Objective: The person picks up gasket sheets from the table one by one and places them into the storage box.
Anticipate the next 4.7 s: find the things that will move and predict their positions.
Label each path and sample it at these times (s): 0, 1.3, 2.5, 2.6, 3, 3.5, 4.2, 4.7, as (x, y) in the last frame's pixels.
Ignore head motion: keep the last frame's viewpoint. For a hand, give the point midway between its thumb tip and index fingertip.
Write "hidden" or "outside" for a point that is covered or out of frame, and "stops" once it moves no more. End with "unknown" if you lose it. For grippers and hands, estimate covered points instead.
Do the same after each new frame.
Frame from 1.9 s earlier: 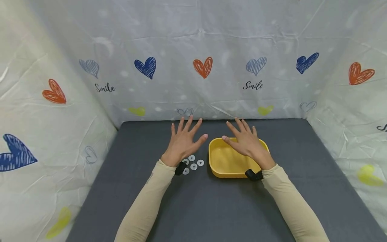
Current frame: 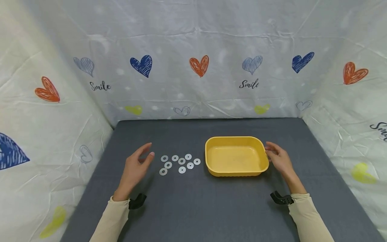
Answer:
silver metal gasket washer: (163, 171) (163, 171) (163, 171) (163, 171) (163, 171) (161, 171) (174, 159) (181, 148)
left hand: (143, 147) (149, 164) (153, 169) (154, 169) (153, 169) (153, 167) (164, 156) (170, 146)

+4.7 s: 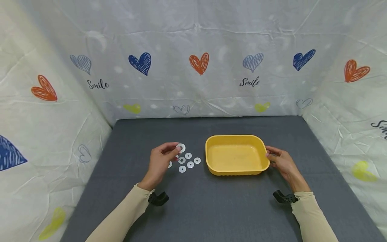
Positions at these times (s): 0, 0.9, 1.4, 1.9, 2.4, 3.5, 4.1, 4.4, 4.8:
silver metal gasket washer: (181, 148) (199, 137) (211, 133) (220, 137) (233, 139) (244, 147) (246, 152) stops
left hand: (170, 146) (188, 135) (198, 131) (208, 133) (221, 136) (232, 144) (232, 148) stops

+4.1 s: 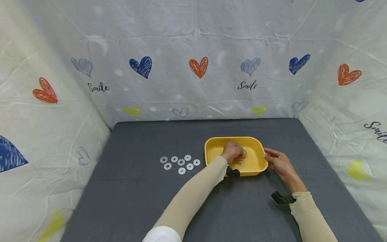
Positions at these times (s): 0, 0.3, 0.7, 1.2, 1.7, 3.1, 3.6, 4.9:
left hand: (231, 150) (231, 150) (229, 150) (228, 148) (227, 147) (194, 157) (177, 161) (153, 155)

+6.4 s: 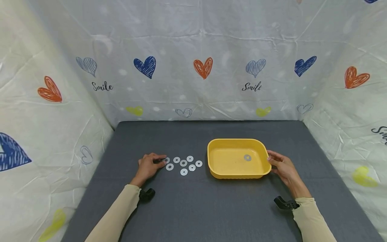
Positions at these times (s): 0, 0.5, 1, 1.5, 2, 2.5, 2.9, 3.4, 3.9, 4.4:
silver metal gasket washer: (166, 160) (164, 160) (158, 158) (166, 156) (178, 154) (193, 148) (205, 145) (221, 148) (230, 149) (238, 152)
left hand: (156, 158) (154, 158) (149, 154) (155, 153) (168, 151) (182, 146) (193, 143) (208, 146) (217, 146) (225, 149)

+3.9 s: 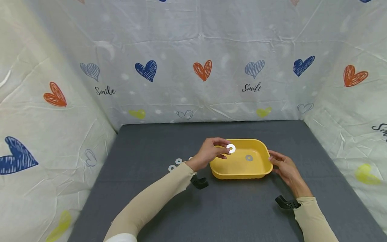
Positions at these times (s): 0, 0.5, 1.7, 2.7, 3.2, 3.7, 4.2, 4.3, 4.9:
silver metal gasket washer: (231, 149) (239, 152) (247, 159) (248, 165) stops
left hand: (218, 147) (226, 150) (235, 156) (234, 161) (235, 158) (236, 155) (229, 161) (226, 162) (202, 154)

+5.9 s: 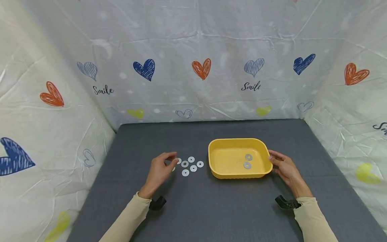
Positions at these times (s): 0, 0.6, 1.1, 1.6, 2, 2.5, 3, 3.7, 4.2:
silver metal gasket washer: (173, 169) (173, 169) (173, 169) (173, 169) (171, 168) (164, 169) (167, 165) (179, 161) (191, 156)
left hand: (167, 155) (163, 161) (162, 164) (161, 165) (161, 166) (155, 165) (156, 161) (168, 157) (180, 153)

